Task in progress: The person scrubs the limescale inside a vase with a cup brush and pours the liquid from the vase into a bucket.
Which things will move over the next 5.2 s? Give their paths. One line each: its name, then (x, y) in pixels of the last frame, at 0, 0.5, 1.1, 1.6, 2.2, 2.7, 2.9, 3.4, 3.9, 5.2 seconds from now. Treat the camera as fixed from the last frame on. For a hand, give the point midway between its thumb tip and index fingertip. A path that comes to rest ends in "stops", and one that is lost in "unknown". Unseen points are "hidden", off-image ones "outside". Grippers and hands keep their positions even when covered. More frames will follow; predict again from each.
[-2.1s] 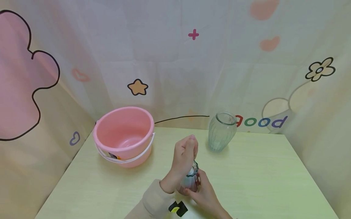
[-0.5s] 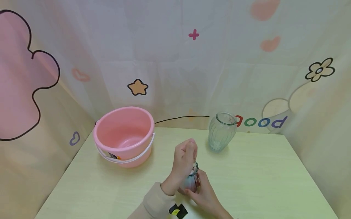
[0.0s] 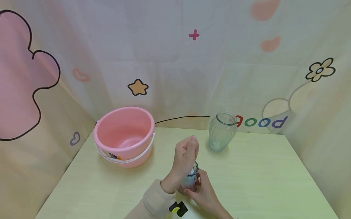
blue-handled cup brush with white sponge head: (191, 164) hidden hidden hidden (191, 164) (192, 162) (191, 160) (191, 159) (190, 157) (190, 154)
left hand: (194, 145) (196, 150) (195, 151) (195, 149) (195, 145) (196, 142) (196, 141) (195, 139) (195, 137) (195, 133)

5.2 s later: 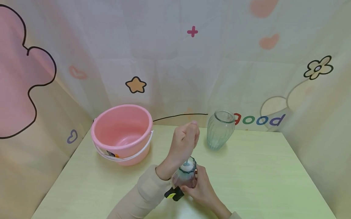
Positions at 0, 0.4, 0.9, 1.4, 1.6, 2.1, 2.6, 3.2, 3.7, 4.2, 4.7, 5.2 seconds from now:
blue-handled cup brush with white sponge head: (188, 152) (189, 150) (189, 149) (188, 148) (188, 148) (189, 147) (189, 146) (190, 144) (190, 142) (189, 134) (177, 127) (169, 134)
left hand: (193, 131) (194, 128) (195, 126) (195, 126) (196, 126) (195, 124) (196, 121) (197, 119) (198, 117) (196, 107) (180, 103) (170, 117)

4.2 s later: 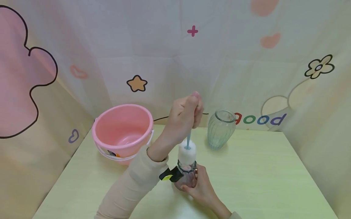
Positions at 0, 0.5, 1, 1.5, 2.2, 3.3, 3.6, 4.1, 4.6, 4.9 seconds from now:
blue-handled cup brush with white sponge head: (189, 134) (177, 126) (170, 133) (170, 135) (169, 134) (164, 144) (162, 148) (164, 155) (163, 160) (162, 161)
left hand: (196, 107) (180, 103) (170, 116) (170, 123) (169, 127) (166, 140) (160, 146) (158, 160) (155, 168) (154, 170)

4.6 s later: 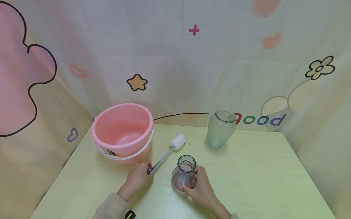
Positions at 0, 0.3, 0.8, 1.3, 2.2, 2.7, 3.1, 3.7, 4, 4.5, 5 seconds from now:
small purple ribbed glass vase: (185, 174) (184, 174) (185, 174) (184, 174) (185, 174) (185, 173) (185, 173) (185, 172) (187, 165) (190, 152) (188, 142)
left hand: (154, 168) (153, 170) (154, 171) (158, 170) (157, 159) (137, 147) (108, 137) (96, 134) (97, 132) (98, 129) (99, 127)
right hand: (187, 172) (187, 172) (187, 172) (187, 171) (186, 171) (186, 171) (186, 170) (186, 169) (188, 163) (191, 151) (189, 141)

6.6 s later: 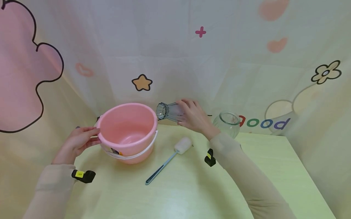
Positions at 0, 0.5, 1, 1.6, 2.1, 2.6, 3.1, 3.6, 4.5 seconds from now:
small purple ribbed glass vase: (173, 113) (162, 108) (153, 103) (149, 102) (148, 102) (146, 102) (147, 103) (149, 105) (155, 102)
right hand: (178, 113) (169, 108) (160, 103) (153, 101) (155, 102) (154, 104) (155, 104) (155, 106) (163, 104)

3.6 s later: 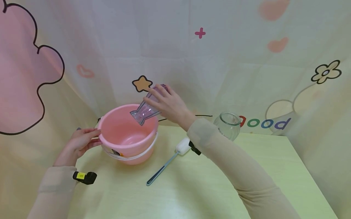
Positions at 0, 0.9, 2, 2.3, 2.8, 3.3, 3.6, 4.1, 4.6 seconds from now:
small purple ribbed glass vase: (149, 106) (156, 103) (182, 129) (186, 133) (191, 138) (194, 140) (196, 141) (200, 148) (209, 154)
left hand: (106, 127) (105, 128) (103, 126) (108, 121) (141, 125) (174, 135) (185, 139) (194, 147) (203, 152)
right hand: (155, 107) (163, 105) (184, 129) (188, 133) (193, 137) (196, 139) (197, 140) (201, 146) (211, 152)

